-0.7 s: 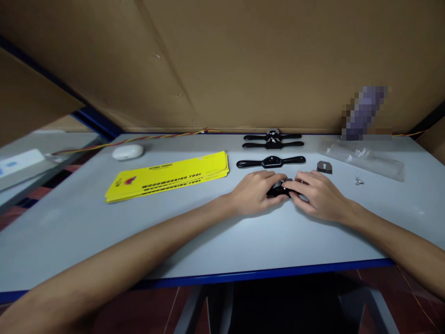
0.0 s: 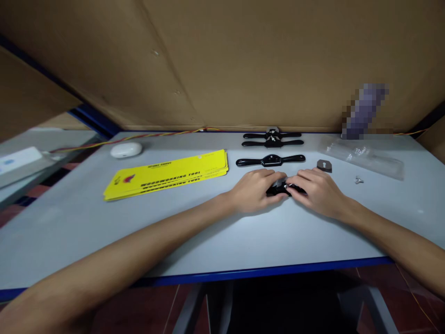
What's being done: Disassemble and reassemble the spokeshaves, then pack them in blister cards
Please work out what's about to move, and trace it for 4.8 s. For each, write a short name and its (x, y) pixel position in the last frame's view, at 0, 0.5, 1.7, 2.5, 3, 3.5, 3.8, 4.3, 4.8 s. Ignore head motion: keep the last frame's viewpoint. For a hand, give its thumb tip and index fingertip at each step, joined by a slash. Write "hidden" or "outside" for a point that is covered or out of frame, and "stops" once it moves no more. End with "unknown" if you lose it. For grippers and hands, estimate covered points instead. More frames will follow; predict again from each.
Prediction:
left hand: (286, 194)/(284, 181) (285, 193)/(285, 179) (284, 192)/(282, 182) (282, 192)/(283, 179) (283, 192)/(284, 179) (284, 193)/(283, 181) (281, 194)/(283, 176) (283, 193)/(277, 187) (281, 193)/(277, 186)
right hand: (289, 186)/(286, 186) (290, 183)/(289, 189) (287, 187)/(285, 184) (287, 191)/(288, 195) (286, 191)/(290, 195) (295, 185)/(287, 187) (293, 192)/(289, 196) (296, 187)/(289, 189) (294, 193)/(284, 196)

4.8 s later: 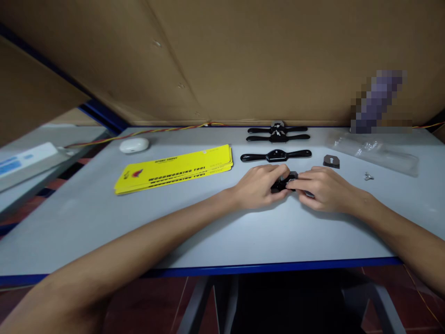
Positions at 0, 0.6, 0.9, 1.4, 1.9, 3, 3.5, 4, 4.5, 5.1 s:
right hand: (300, 190)/(289, 192) (306, 176)/(295, 179) (302, 180)/(293, 182) (303, 181)/(301, 184) (301, 183)/(302, 185) (295, 186)/(295, 190) (293, 184)/(288, 179) (295, 180)/(295, 183) (293, 180)/(294, 186) (298, 184)/(285, 182)

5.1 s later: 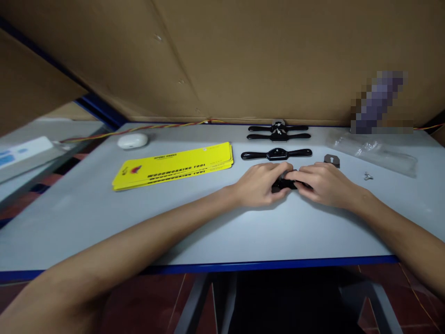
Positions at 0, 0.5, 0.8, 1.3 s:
right hand: (298, 182)/(285, 181) (295, 183)/(287, 181) (291, 179)/(303, 181) (289, 179)/(298, 187)

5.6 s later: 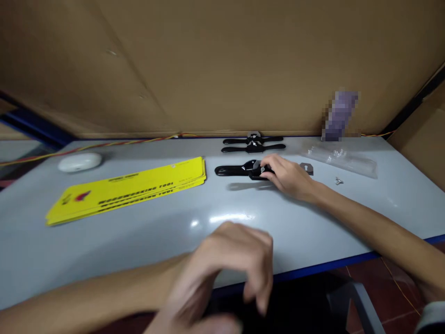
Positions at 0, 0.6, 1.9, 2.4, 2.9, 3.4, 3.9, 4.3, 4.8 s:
black spokeshave: (259, 171) (253, 148) (254, 153) stops
black spokeshave body: (249, 171) (253, 165) (265, 191) (265, 191) (267, 196) (272, 194) (271, 195) (272, 199) (273, 199)
slotted steel blade: (307, 168) hidden (299, 172) (296, 171) (268, 184) (269, 188) stops
black blade cap: hidden (301, 179) (301, 179) (301, 179) (301, 179) (301, 179) (301, 179) (298, 179) (268, 199)
left hand: (249, 287)/(247, 283) (252, 185)/(256, 178) (252, 190)/(259, 190) (253, 190)/(259, 190) (259, 185)/(260, 185) (265, 193)/(268, 184) (264, 195)/(268, 185) (266, 202)/(271, 187) (266, 201)/(270, 187)
right hand: (261, 172)/(258, 169) (257, 153)/(255, 151) (303, 180)/(294, 173) (302, 176)/(290, 165) (279, 192)/(269, 187) (289, 176)/(285, 172) (308, 174)/(311, 171) (294, 182)/(301, 179) (301, 172)/(307, 174)

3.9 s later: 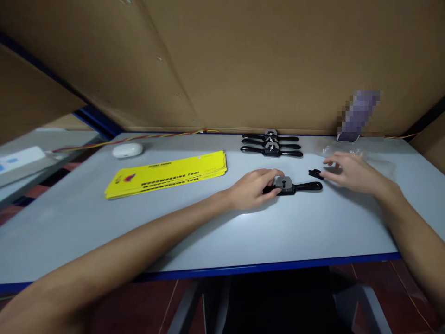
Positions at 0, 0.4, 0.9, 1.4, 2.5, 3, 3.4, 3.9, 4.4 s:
black blade cap: (316, 173) (314, 174) (286, 191) (286, 190) (286, 187) (282, 188) stops
silver thumb screw: hidden hidden hidden (343, 177) (288, 180) (285, 186) stops
right hand: (322, 172)/(325, 170) (308, 180)/(314, 177) (315, 170)/(321, 173) (340, 180)/(348, 182) (292, 179)/(290, 184) (288, 186)/(286, 192) (288, 185)/(288, 190) (287, 185)/(288, 190) (287, 191)/(288, 196)

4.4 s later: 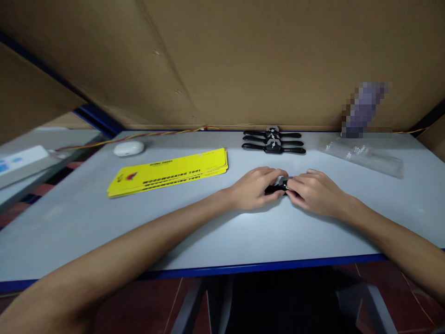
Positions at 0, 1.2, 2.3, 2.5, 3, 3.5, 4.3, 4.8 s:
right hand: (290, 189)/(291, 193) (289, 189)/(283, 186) (288, 192)/(290, 197) (289, 193)/(290, 200) (290, 185)/(290, 187) (292, 191)/(289, 195) (291, 189)/(294, 193) (296, 187)/(289, 189)

